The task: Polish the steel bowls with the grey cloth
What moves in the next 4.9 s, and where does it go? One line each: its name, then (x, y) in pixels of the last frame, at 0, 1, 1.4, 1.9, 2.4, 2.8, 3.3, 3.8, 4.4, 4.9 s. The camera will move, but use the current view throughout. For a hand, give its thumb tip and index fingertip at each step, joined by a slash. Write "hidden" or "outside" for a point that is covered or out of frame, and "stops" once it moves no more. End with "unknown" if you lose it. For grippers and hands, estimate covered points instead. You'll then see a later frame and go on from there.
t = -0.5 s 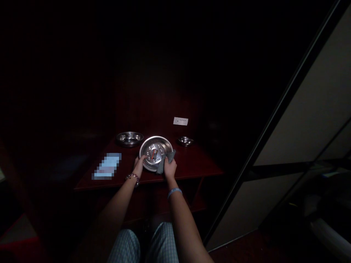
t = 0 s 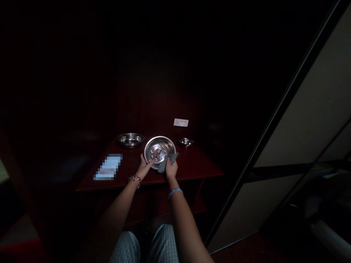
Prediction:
left hand: (155, 157)/(148, 150) (150, 158)/(149, 158) (153, 155)/(153, 152) (158, 161)/(153, 154) (150, 158)/(152, 152) (154, 155)/(151, 148) (155, 161)/(152, 155) stops

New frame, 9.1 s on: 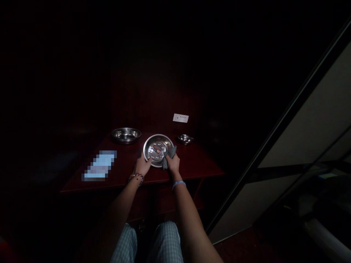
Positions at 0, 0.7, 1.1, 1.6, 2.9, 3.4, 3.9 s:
medium steel bowl with sticker: (158, 150) (157, 152) (160, 150) (159, 150) (158, 152) (159, 149) (163, 132)
grey cloth: (169, 156) (169, 155) (170, 155) (170, 155) (170, 155) (170, 154) (165, 143)
right hand: (166, 154)/(167, 152) (167, 154)/(167, 152) (169, 153)/(169, 151) (168, 153)/(169, 151) (169, 153)/(168, 152) (169, 151)/(169, 151) (165, 137)/(164, 139)

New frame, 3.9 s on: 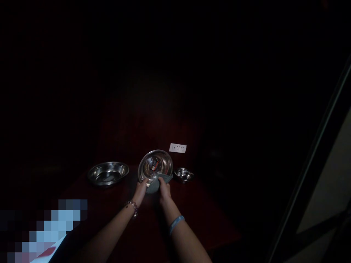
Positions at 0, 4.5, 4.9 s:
medium steel bowl with sticker: (155, 168) (153, 179) (155, 181)
grey cloth: (157, 183) (169, 177) (179, 171)
left hand: (150, 176)/(152, 175) (144, 177)/(145, 179) (145, 177)/(148, 181)
right hand: (158, 175)/(157, 178) (167, 172)/(167, 172) (179, 169)/(180, 168)

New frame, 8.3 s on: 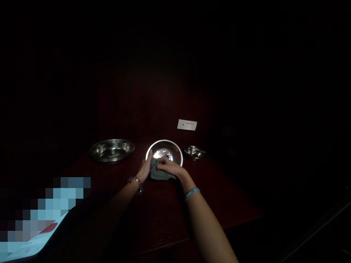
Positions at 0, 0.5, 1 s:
grey cloth: (161, 172) (167, 159) (173, 149)

